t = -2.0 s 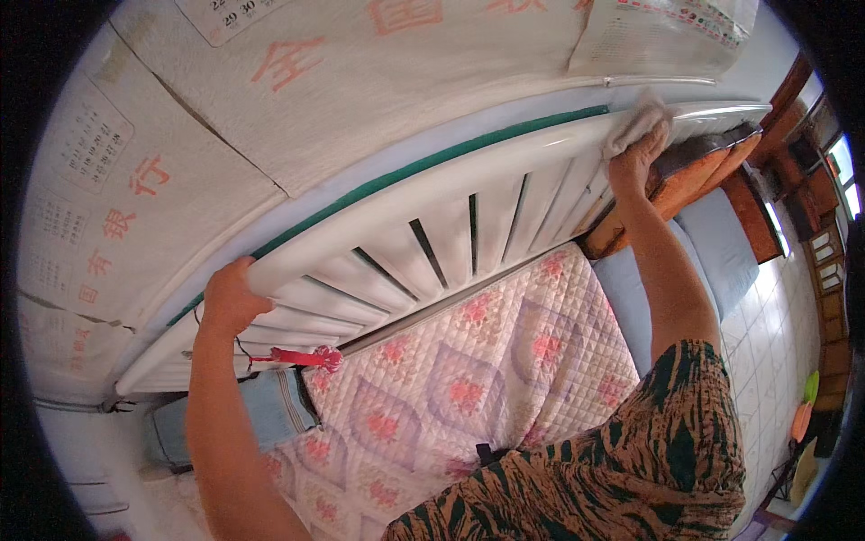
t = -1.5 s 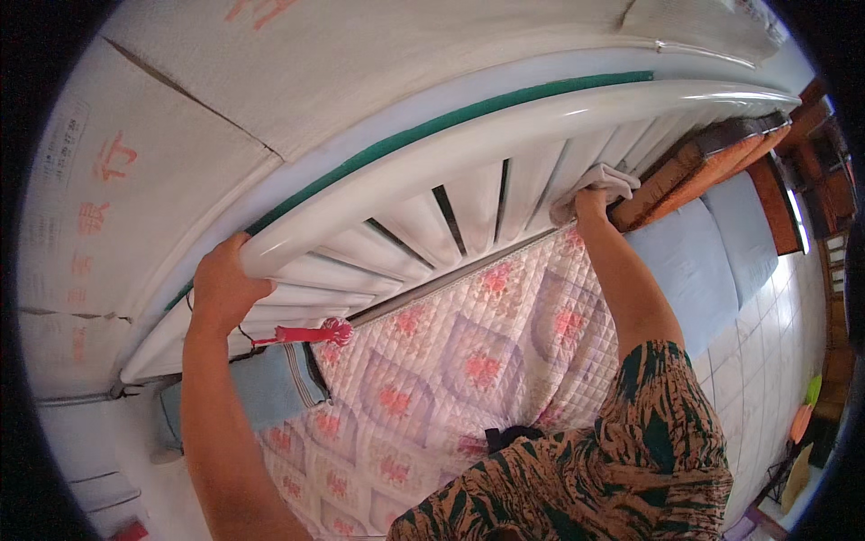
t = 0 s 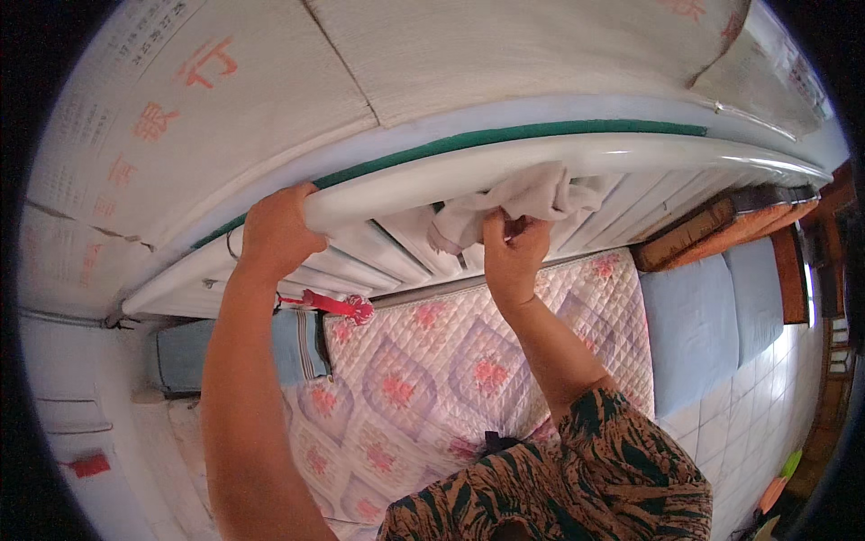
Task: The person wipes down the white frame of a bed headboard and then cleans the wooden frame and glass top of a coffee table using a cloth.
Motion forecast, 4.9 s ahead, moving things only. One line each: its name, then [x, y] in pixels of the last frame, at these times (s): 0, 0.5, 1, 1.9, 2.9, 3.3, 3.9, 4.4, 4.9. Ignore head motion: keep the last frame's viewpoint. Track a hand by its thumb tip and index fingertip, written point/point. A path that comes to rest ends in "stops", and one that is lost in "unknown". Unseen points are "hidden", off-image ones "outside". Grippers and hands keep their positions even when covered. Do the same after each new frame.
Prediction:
light grey cleaning cloth: [518, 199] [428, 234] [457, 270] [585, 238] [553, 257] [418, 264] [403, 294] [371, 400] [351, 411]
left hand: [320, 241]/[313, 197] [316, 251]/[308, 206] [318, 242]/[312, 197] [318, 242]/[312, 190] [319, 231]/[316, 191] [316, 232]/[317, 194] [332, 222]/[333, 176] [355, 412]/[381, 377] [341, 427]/[356, 406]
right hand: [492, 213]/[517, 199] [423, 235]/[418, 234] [450, 265]/[453, 265] [601, 218]/[599, 214] [556, 249]/[563, 243] [428, 262]/[427, 253] [414, 285]/[410, 273] [376, 398]/[363, 377] [351, 300]/[327, 265]

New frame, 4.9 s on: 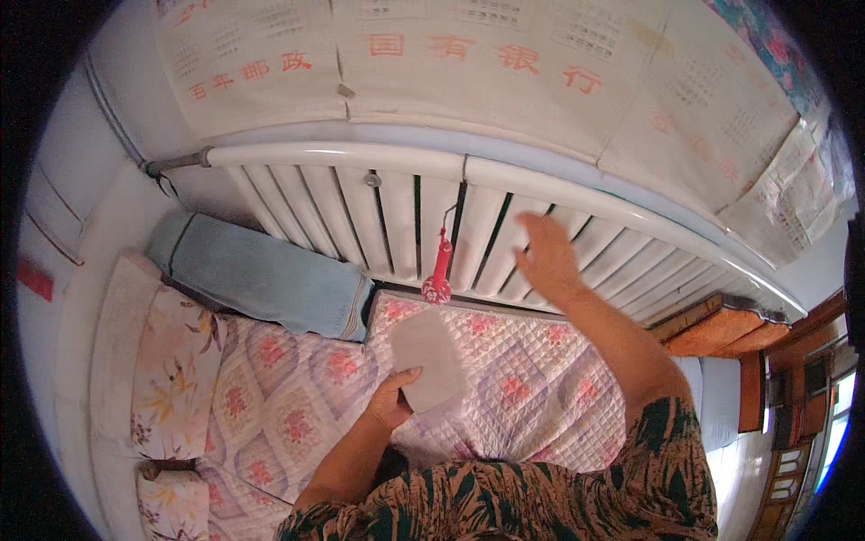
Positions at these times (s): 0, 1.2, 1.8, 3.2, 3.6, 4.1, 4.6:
light grey cleaning cloth: [427, 360] [372, 245] [397, 255] [500, 231] [488, 256] [469, 335] [346, 137]
left hand: [416, 369]/[427, 360] [393, 255]/[376, 245] [421, 254]/[414, 254] [509, 228]/[508, 227] [499, 253]/[499, 255] [462, 331]/[463, 325] [351, 182]/[355, 146]
right hand: [515, 252]/[519, 219] [514, 205]/[531, 177] [516, 203]/[535, 177] [510, 187]/[532, 175] stops

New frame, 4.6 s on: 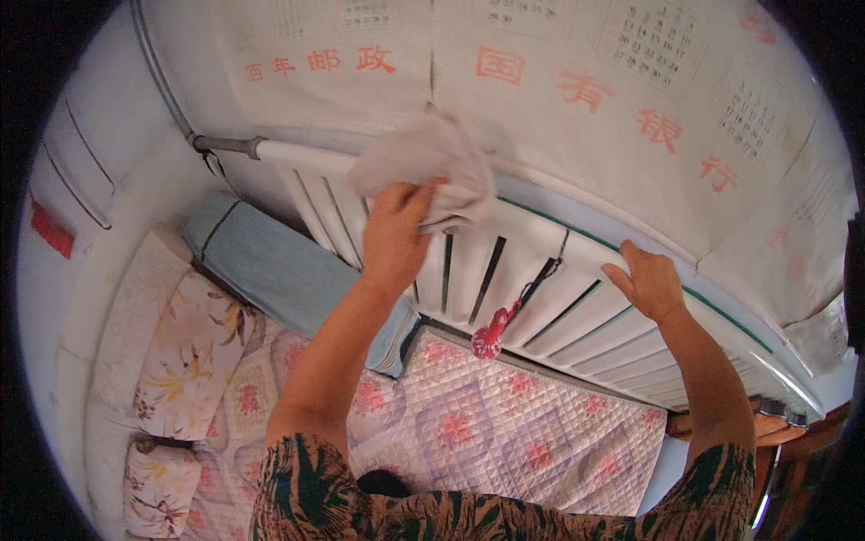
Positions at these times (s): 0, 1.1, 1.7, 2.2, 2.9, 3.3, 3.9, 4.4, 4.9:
light grey cleaning cloth: [426, 169] [439, 184] [298, 147] [366, 209] [324, 233] [331, 242] [358, 205] [427, 298] [468, 307]
left hand: [422, 224]/[435, 184] [448, 211]/[452, 179] [310, 155]/[301, 137] [379, 212]/[350, 201] [317, 223]/[366, 207] [329, 239]/[329, 240] [357, 217]/[342, 203] [434, 294]/[422, 287] [466, 302]/[461, 299]
right hand: [604, 268]/[627, 259] [558, 260]/[581, 241] [567, 268]/[588, 239] [581, 273]/[600, 247] [563, 269]/[590, 242] [563, 268]/[588, 242] [568, 267]/[592, 241] [568, 275]/[596, 247] [565, 269]/[592, 242]

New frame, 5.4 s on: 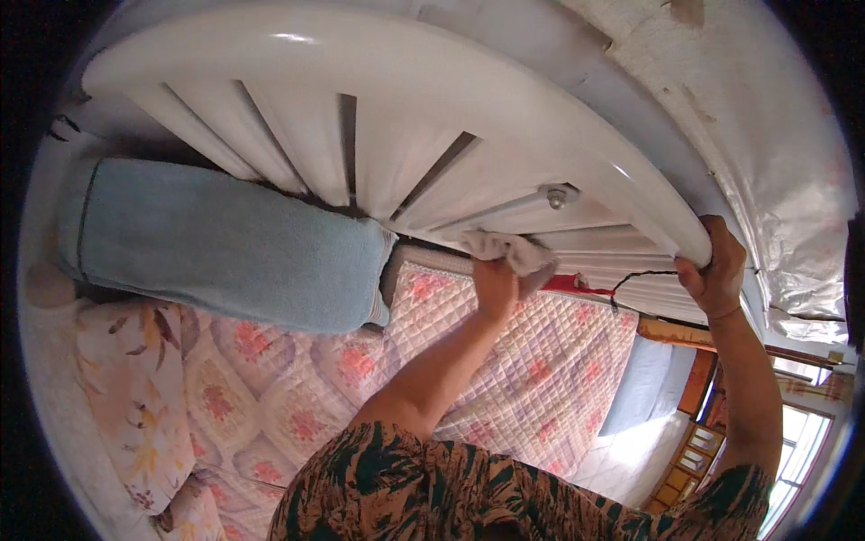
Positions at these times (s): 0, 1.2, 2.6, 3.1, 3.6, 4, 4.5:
light grey cleaning cloth: [510, 252] [539, 284] [337, 423] [411, 528] outside outside outside
left hand: [516, 243]/[510, 234] [547, 298]/[549, 249] [319, 428]/[306, 411] [385, 535]/[383, 524] outside outside outside
right hand: [671, 255]/[697, 225] [651, 238]/[686, 218] [535, 506]/[537, 502] [490, 496]/[491, 489] outside outside outside

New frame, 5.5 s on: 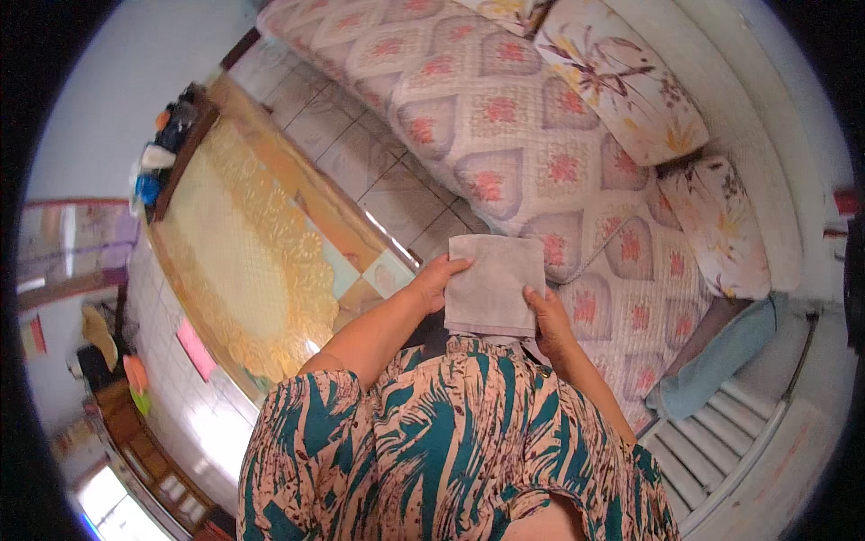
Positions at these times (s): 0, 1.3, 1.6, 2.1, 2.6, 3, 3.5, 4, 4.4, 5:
light grey cleaning cloth: [495, 284] [460, 254] [470, 264] [472, 275] [434, 227] [407, 234] [400, 155] [476, 299] [328, 152] [494, 308]
left hand: [472, 260]/[478, 256] [371, 363]/[369, 359] [356, 321]/[342, 315] [322, 249]/[298, 246] [338, 254]/[313, 250] [341, 256]/[315, 252] [344, 255]/[318, 251] stops
right hand: [527, 288]/[520, 282] [487, 308]/[483, 284] [496, 291]/[489, 266] [487, 300]/[452, 266] [445, 221]/[427, 207] [423, 261]/[408, 224] [415, 175]/[400, 148] [482, 305]/[463, 297] [335, 157]/[317, 137] [501, 319]/[481, 318]

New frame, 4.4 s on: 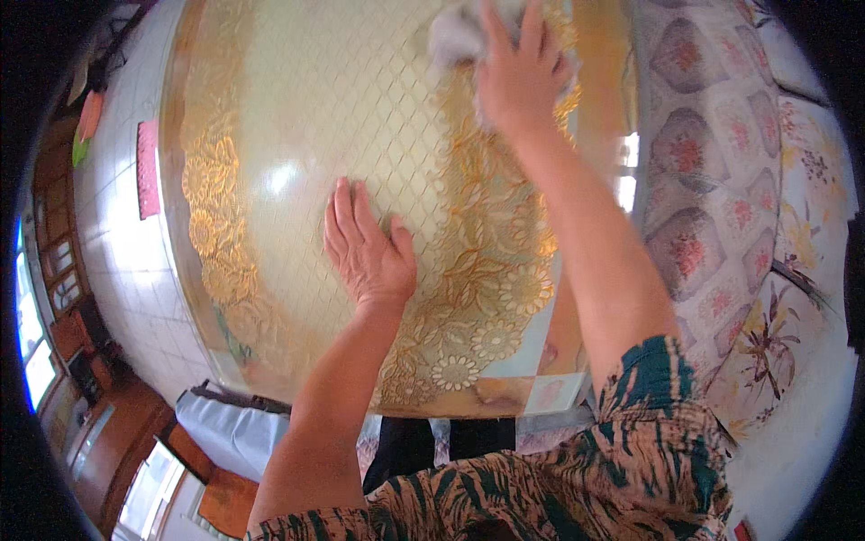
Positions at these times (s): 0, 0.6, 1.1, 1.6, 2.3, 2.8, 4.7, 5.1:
light grey cleaning cloth: [484, 47] [494, 400] [470, 403] [447, 405] [610, 331] hidden [260, 359] [399, 323]
left hand: [393, 219]/[358, 184] [386, 215]/[351, 182] [391, 210]/[352, 177] [389, 206]/[352, 178] [383, 203]/[348, 173] [375, 198]/[336, 172] [457, 346]/[478, 317] [458, 362]/[478, 324]
right hand: [485, 64]/[490, 14] [490, 413]/[475, 401] [311, 410]/[287, 398] [445, 428]/[427, 414] [605, 335]/[610, 319] [411, 364]/[406, 353] [288, 346]/[261, 330] [424, 319]/[413, 313]

